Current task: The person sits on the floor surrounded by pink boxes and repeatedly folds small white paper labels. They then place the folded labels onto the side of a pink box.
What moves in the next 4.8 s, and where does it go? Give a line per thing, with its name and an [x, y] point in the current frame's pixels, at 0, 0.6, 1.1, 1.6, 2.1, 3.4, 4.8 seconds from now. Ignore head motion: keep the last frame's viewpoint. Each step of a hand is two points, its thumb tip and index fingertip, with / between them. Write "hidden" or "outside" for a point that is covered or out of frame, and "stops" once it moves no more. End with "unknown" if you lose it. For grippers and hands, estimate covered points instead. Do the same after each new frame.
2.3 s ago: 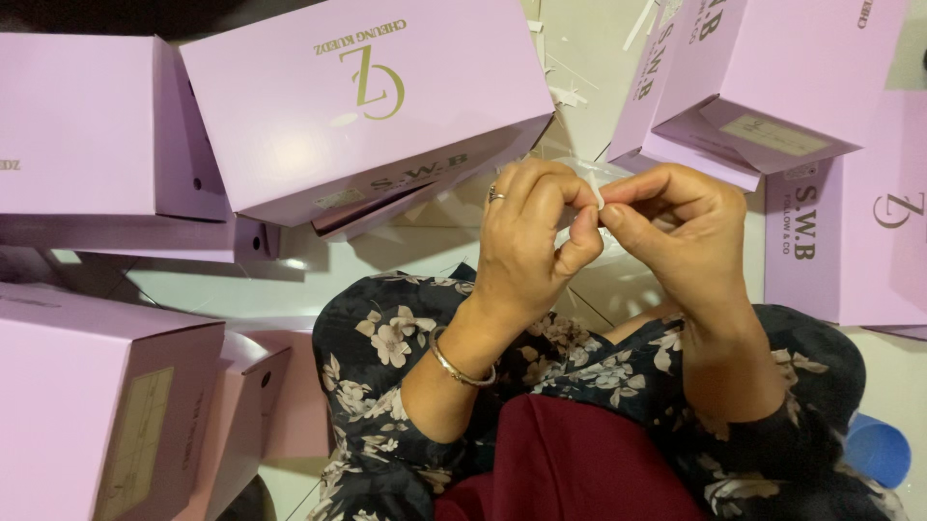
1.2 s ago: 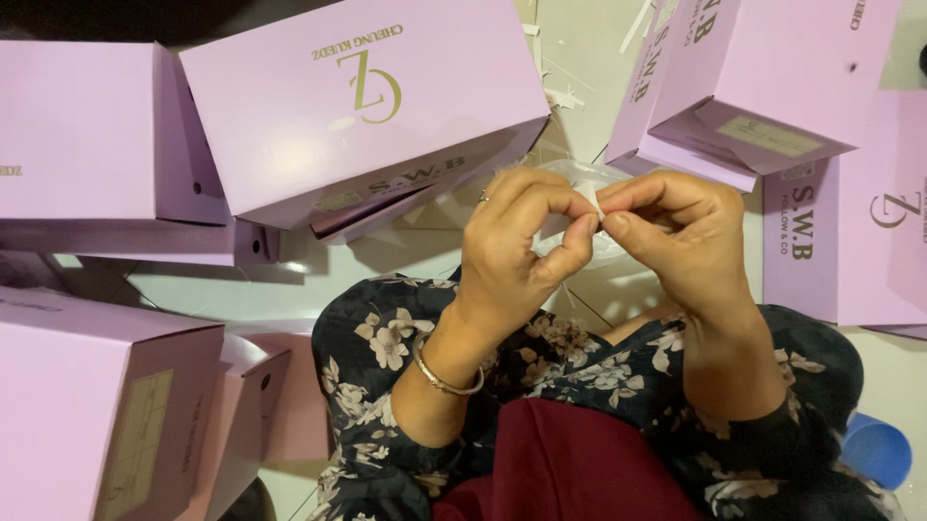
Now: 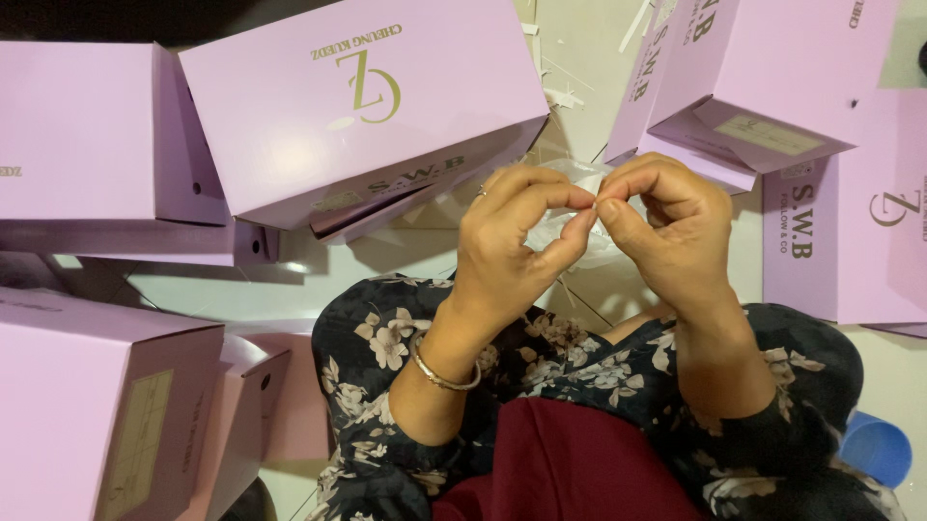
small white paper label: [591, 192] [584, 199] [603, 190] [596, 197] [601, 192] [598, 219] [596, 218]
left hand: [586, 214]/[580, 197] [575, 199]/[571, 191] [582, 209]/[579, 167] [582, 208]/[572, 199] [592, 203]/[586, 189] [589, 221]/[579, 212] [592, 232]/[579, 220]
right hand: [602, 205]/[606, 202] [596, 201]/[597, 193] [619, 198]/[607, 189] [619, 211]/[616, 196] [619, 204]/[612, 191] [603, 227]/[604, 220] [601, 229]/[609, 221]

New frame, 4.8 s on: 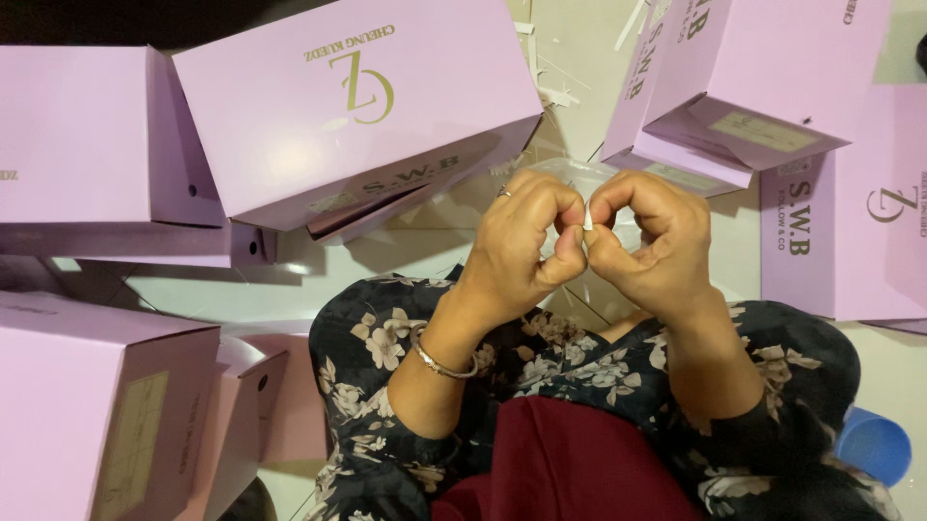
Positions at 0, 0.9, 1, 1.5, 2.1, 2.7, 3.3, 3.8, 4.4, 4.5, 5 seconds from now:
small white paper label: [587, 217] [589, 218] [589, 218] [590, 213] [579, 204] [579, 206] [579, 203] [594, 207] [586, 197] [589, 202] [593, 215]
left hand: [582, 232]/[569, 220] [570, 214]/[559, 208] [560, 225]/[554, 187] [579, 210]/[570, 205] [573, 200]/[567, 194] [569, 201]/[564, 180] [583, 204]/[567, 206] [574, 211]/[586, 198] [573, 210]/[575, 198] [580, 216]/[581, 201] [580, 225]/[585, 214]
right hand: [592, 229]/[600, 221] [606, 217]/[605, 210] [610, 224]/[610, 211] [605, 212]/[610, 209] [599, 204]/[599, 182] [593, 205]/[589, 192] [596, 208]/[589, 200] [606, 194]/[604, 177] [604, 198]/[618, 189] [602, 200]/[611, 196] [597, 218]/[610, 217]

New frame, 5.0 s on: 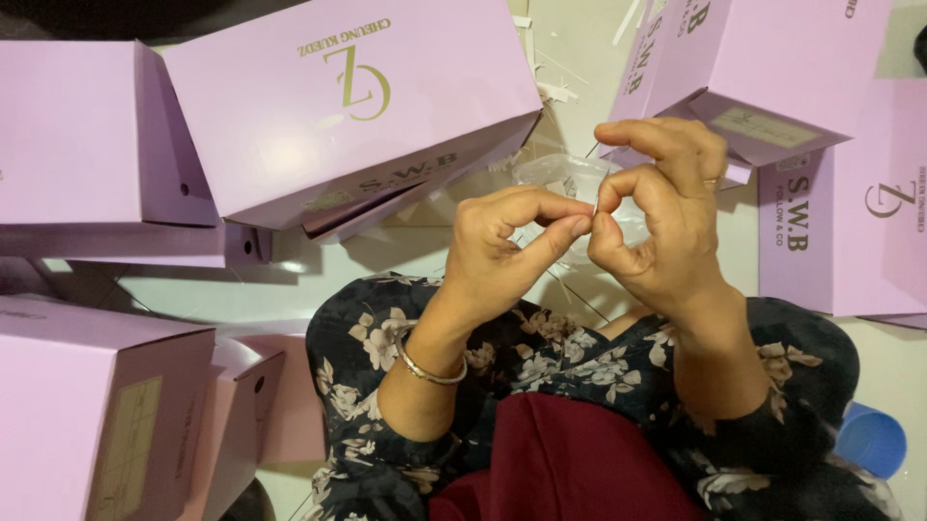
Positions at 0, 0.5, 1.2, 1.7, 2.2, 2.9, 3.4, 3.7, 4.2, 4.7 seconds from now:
small white paper label: [594, 211] [587, 203] [586, 210] [564, 214] [567, 192] [577, 198] [579, 201] [582, 203] [587, 208] [603, 186]
left hand: [581, 221]/[585, 210] [575, 206]/[574, 195] [577, 220]/[574, 214] [552, 205]/[554, 205] [574, 206]/[568, 169] [544, 174]/[552, 174] [580, 203]/[578, 173] [595, 221]/[585, 179] [581, 204]/[585, 182] [591, 200]/[597, 179]
right hand: [598, 214]/[611, 213] [590, 209]/[603, 199] [596, 211]/[605, 209] [569, 230]/[584, 214] [602, 201]/[605, 185] [603, 209]/[603, 211] [601, 207]/[600, 189] [614, 206]/[615, 204] [600, 191]/[624, 189] [607, 188]/[617, 179]

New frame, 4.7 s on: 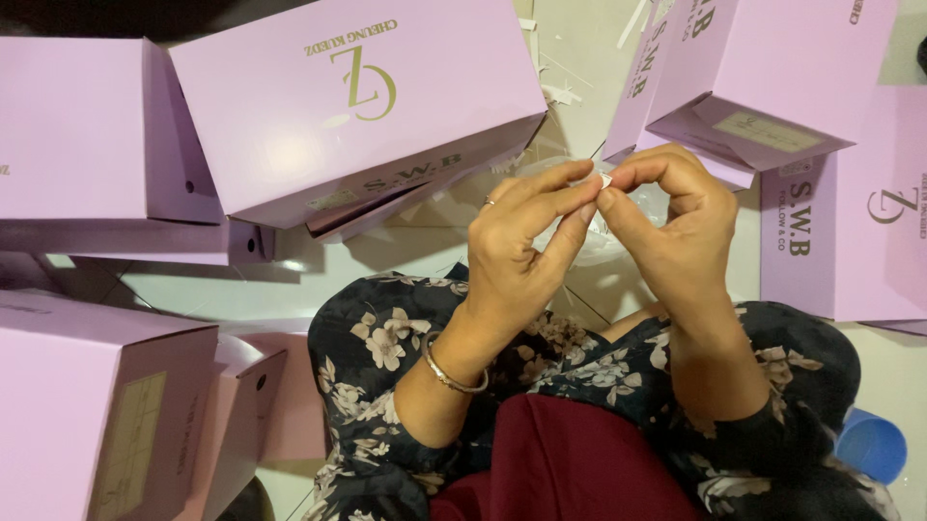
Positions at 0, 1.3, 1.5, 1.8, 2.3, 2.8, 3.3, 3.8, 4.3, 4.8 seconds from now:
small white paper label: [600, 191] [576, 155] [573, 155] [584, 202] [595, 223] [595, 223] [596, 237] [596, 238] [582, 261] [578, 263]
left hand: [588, 204]/[594, 184] [601, 208]/[603, 176] [597, 212]/[600, 182] [590, 216]/[586, 173] [586, 226]/[583, 215] [588, 228]/[583, 215] [584, 230]/[589, 214] [587, 234]/[589, 218] [582, 230]/[589, 224] [576, 225]/[585, 220]
right hand: [603, 192]/[613, 184] [616, 192]/[615, 176] [619, 195]/[615, 182] [607, 211]/[603, 203] [602, 227]/[596, 217] [605, 228]/[602, 224] [605, 234]/[603, 227] [600, 243]/[601, 236] [600, 234]/[607, 231] [584, 237]/[600, 224]

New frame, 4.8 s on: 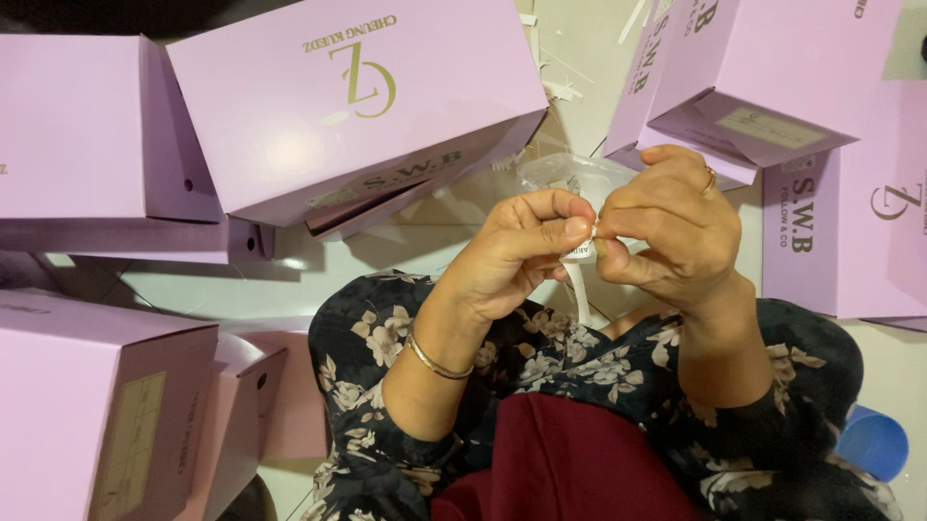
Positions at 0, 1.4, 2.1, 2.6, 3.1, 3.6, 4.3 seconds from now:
small white paper label: [579, 260] [595, 211] [607, 229] [614, 232] [612, 248] [600, 237] [580, 163]
left hand: [577, 222]/[587, 218] [585, 205]/[578, 193] [580, 218]/[590, 224] [595, 231]/[598, 234] [598, 246]/[603, 246] [593, 235]/[593, 240] [593, 222]/[583, 216]
right hand: [585, 235]/[601, 221] [613, 213]/[616, 190] [619, 231]/[607, 204] [614, 239]/[605, 212] [616, 251]/[603, 222] [613, 240]/[625, 202] [609, 224]/[619, 215]

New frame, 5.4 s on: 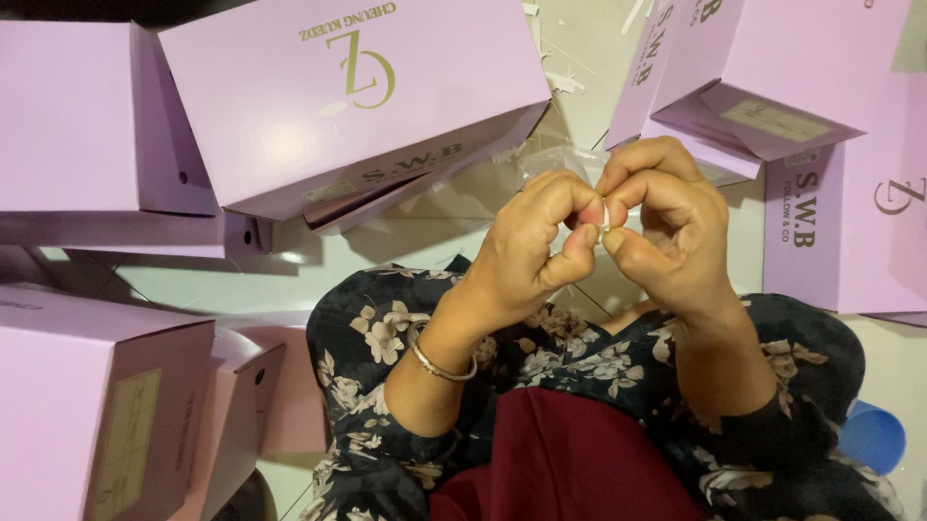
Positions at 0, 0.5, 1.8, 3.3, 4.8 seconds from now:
small white paper label: [603, 214] [577, 174] [548, 147] [559, 165] [668, 365]
left hand: [596, 232]/[589, 223] [592, 217]/[589, 208] [582, 188]/[576, 184] [565, 176]/[564, 170] [683, 405]/[672, 374]
right hand: [611, 235]/[611, 227] [607, 226]/[616, 221] [595, 198]/[596, 180] [619, 187]/[618, 185] [708, 378]/[726, 383]

